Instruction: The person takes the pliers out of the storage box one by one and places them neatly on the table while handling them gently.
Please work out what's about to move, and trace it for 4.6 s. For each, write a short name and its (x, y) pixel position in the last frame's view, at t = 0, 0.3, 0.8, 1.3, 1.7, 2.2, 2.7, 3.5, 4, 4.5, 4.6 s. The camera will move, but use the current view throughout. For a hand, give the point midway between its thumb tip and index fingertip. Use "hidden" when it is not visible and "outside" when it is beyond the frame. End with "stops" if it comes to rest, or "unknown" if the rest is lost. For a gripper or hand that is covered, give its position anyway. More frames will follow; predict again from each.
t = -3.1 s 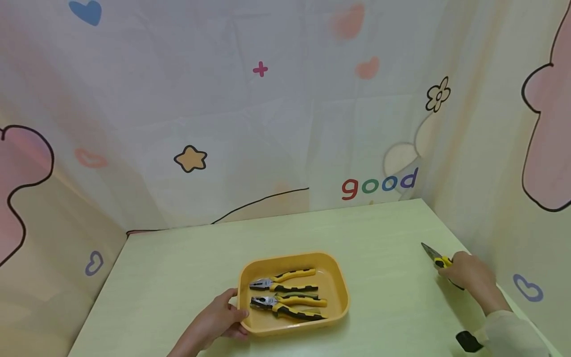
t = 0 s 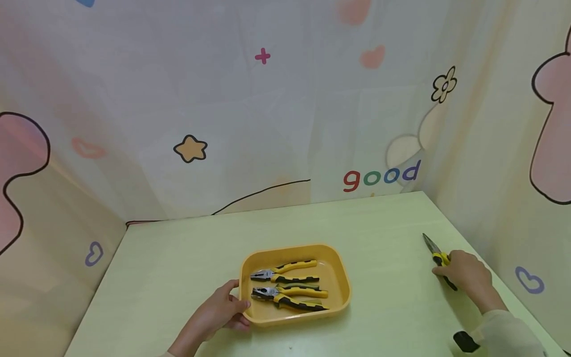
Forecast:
right hand: (434, 264) (434, 264) (434, 263) (437, 254) (438, 246) (442, 231) (448, 208) (452, 175) (438, 178) (416, 181) (410, 182)

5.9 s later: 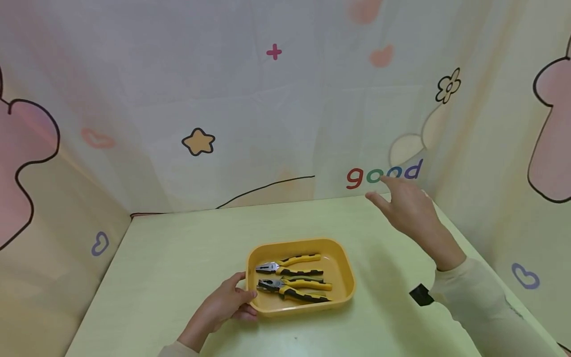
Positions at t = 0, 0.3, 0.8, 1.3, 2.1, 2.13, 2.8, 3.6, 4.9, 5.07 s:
right hand: (370, 186) (360, 190) (344, 196) (327, 201) (309, 208) (309, 208) (308, 210) (304, 229) (297, 268) (296, 271)

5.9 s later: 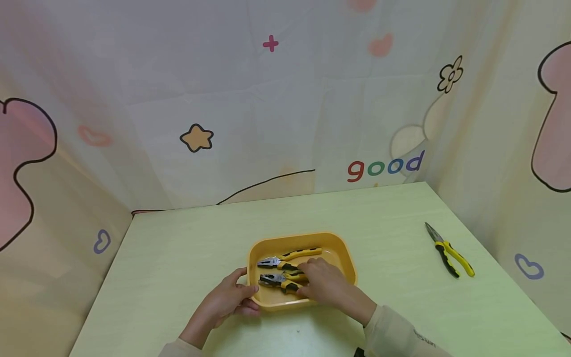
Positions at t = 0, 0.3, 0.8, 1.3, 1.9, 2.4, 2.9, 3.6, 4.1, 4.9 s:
yellow and black combination pliers: (293, 283) (293, 283) (293, 282) (293, 283) (293, 283) (295, 282) (295, 279) (296, 278) (297, 279) (297, 267)

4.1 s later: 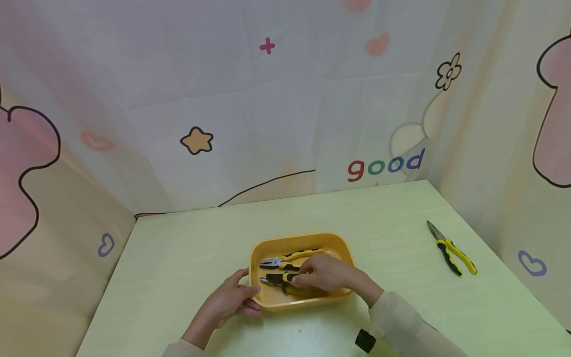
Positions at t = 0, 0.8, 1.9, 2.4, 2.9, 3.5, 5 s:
yellow and black combination pliers: (297, 279) (297, 267) (299, 245) (300, 237) (299, 222) (299, 207) (299, 200)
right hand: (302, 277) (300, 267) (302, 246) (303, 238) (303, 225) (304, 211) (305, 204)

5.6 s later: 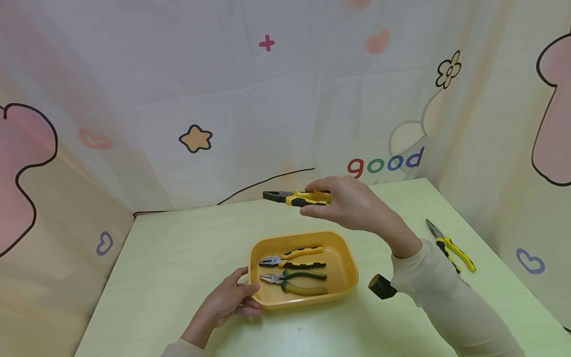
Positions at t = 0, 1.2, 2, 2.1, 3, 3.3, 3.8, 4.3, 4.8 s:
yellow and black combination pliers: (302, 199) (309, 201) (316, 204) (318, 204) (342, 195) (350, 192) (362, 190) (374, 190) (388, 190)
right hand: (306, 202) (311, 203) (317, 205) (319, 205) (341, 198) (349, 195) (360, 194) (373, 193) (385, 193)

